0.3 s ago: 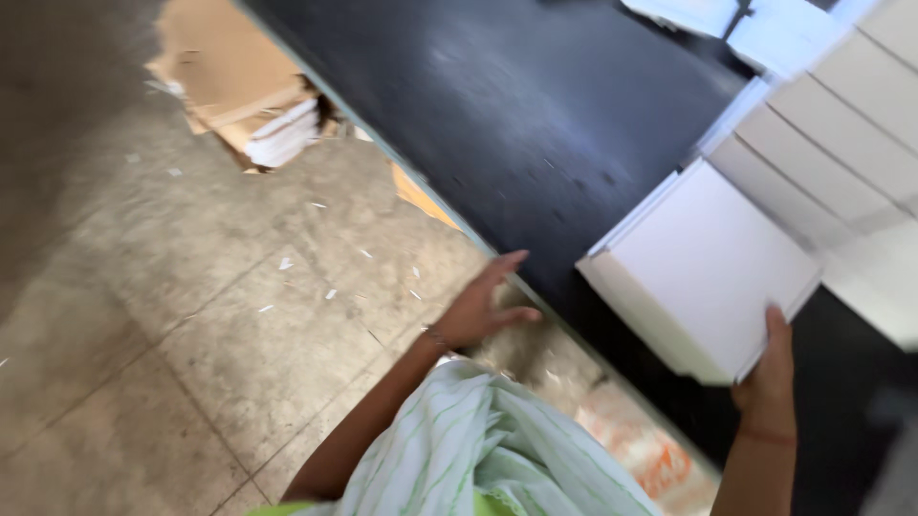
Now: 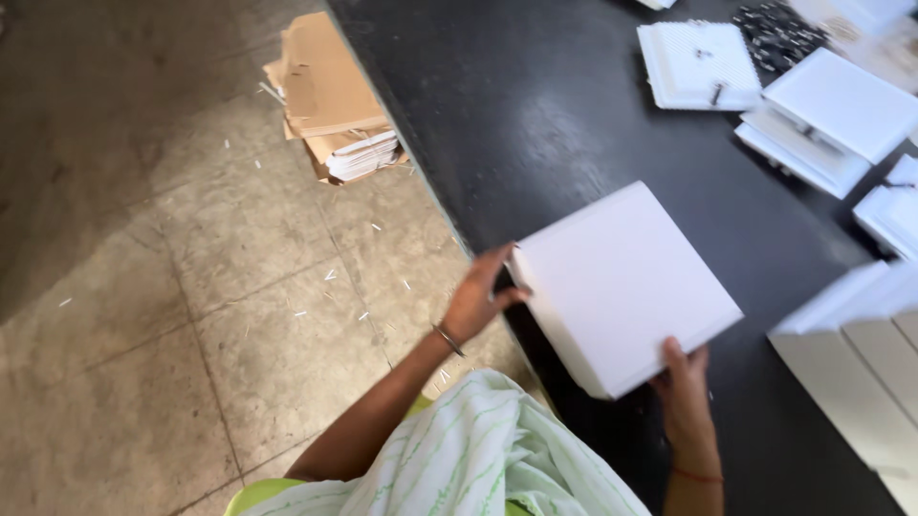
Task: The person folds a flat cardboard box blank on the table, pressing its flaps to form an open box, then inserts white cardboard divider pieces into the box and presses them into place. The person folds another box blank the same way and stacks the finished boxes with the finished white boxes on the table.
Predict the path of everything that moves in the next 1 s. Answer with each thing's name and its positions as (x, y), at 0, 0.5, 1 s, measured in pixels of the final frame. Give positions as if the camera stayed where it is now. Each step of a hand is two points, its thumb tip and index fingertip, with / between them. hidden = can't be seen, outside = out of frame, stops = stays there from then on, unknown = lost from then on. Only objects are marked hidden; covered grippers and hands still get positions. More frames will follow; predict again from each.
white cardboard box: (621, 288) (517, 113) outside
left hand: (529, 297)/(513, 243) (444, 125)/(425, 104) outside
right hand: (674, 342)/(692, 323) (580, 116)/(600, 103) outside

